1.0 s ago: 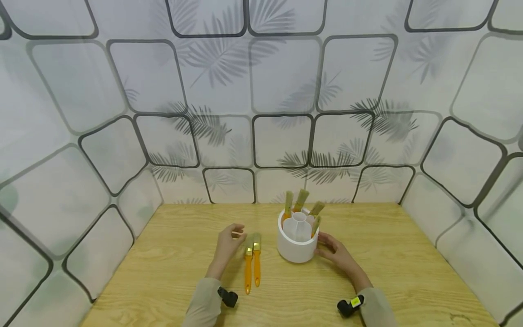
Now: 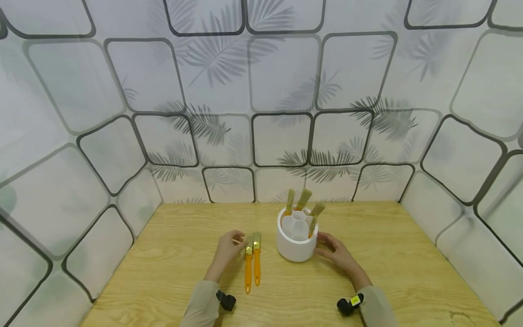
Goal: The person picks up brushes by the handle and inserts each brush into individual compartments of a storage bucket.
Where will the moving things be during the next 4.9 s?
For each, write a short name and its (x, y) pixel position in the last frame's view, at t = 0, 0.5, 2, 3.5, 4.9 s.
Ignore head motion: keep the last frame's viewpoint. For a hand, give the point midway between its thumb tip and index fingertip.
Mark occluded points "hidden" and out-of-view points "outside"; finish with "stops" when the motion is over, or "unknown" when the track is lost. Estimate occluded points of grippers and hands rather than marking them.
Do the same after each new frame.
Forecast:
left hand: (245, 238) (247, 245) (248, 252) (248, 254) (248, 260)

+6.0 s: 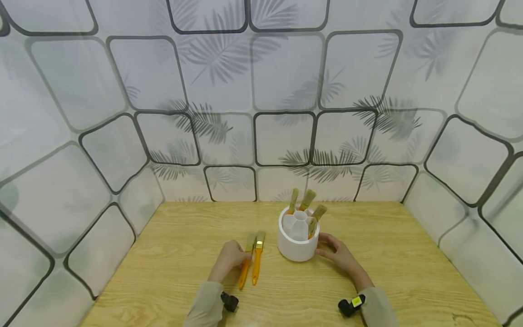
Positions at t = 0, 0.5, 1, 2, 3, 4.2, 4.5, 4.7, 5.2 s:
orange-handled paintbrush: (246, 262) (245, 260) (245, 257) (245, 250) (248, 246) (252, 240) (253, 238) (255, 236) (258, 233)
left hand: (245, 258) (245, 258) (245, 256) (246, 247) (249, 243) (252, 237) (254, 235) (256, 234) (257, 231)

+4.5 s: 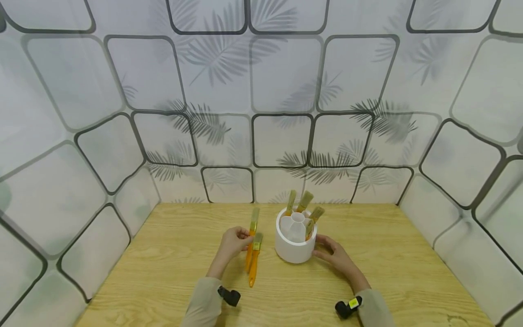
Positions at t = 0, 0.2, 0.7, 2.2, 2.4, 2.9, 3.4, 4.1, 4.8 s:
orange-handled paintbrush: (251, 240) (253, 238) (255, 234) (261, 224) (262, 223) (262, 220) (263, 216) (264, 212) (265, 208)
left hand: (251, 237) (253, 236) (255, 233) (260, 224) (262, 223) (262, 221) (263, 218) (263, 213) (264, 209)

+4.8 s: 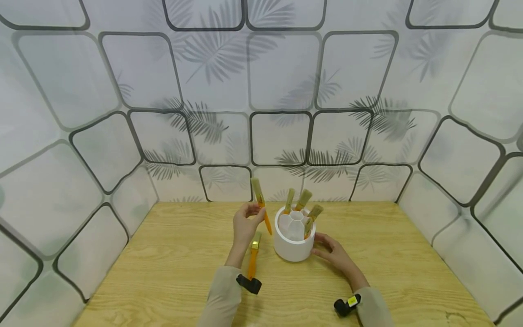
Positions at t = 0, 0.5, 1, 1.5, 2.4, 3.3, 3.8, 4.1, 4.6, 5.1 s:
orange-handled paintbrush: (263, 207) (265, 205) (267, 203) (272, 205) (277, 206) (280, 210) (282, 211) (283, 212) (287, 221) (287, 219)
left hand: (262, 208) (264, 206) (267, 204) (272, 206) (276, 207) (280, 211) (281, 212) (282, 213) (282, 213) (277, 214)

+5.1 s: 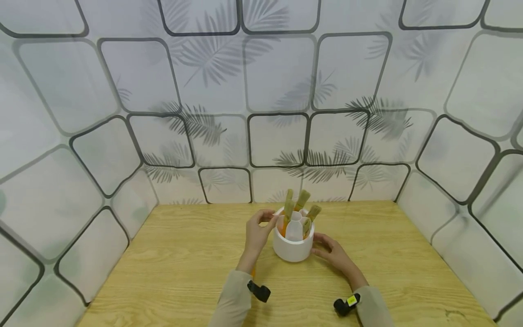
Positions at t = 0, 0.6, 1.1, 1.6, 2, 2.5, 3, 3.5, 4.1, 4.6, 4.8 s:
left hand: (275, 214) (271, 218) (267, 220) (263, 223) (259, 226) (255, 231) (255, 234) (255, 238) (255, 241) (255, 247) (255, 249)

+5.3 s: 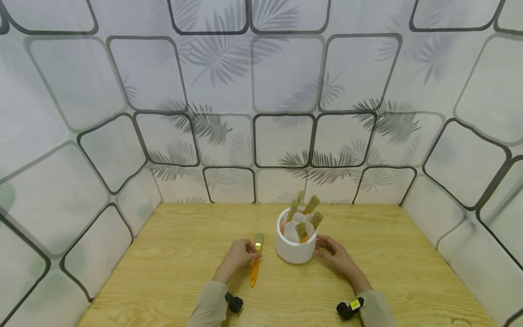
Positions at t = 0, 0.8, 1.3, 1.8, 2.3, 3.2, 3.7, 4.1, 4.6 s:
orange-handled paintbrush: (257, 260) (256, 260) (256, 260) (256, 259) (256, 258) (256, 253) (257, 249) stops

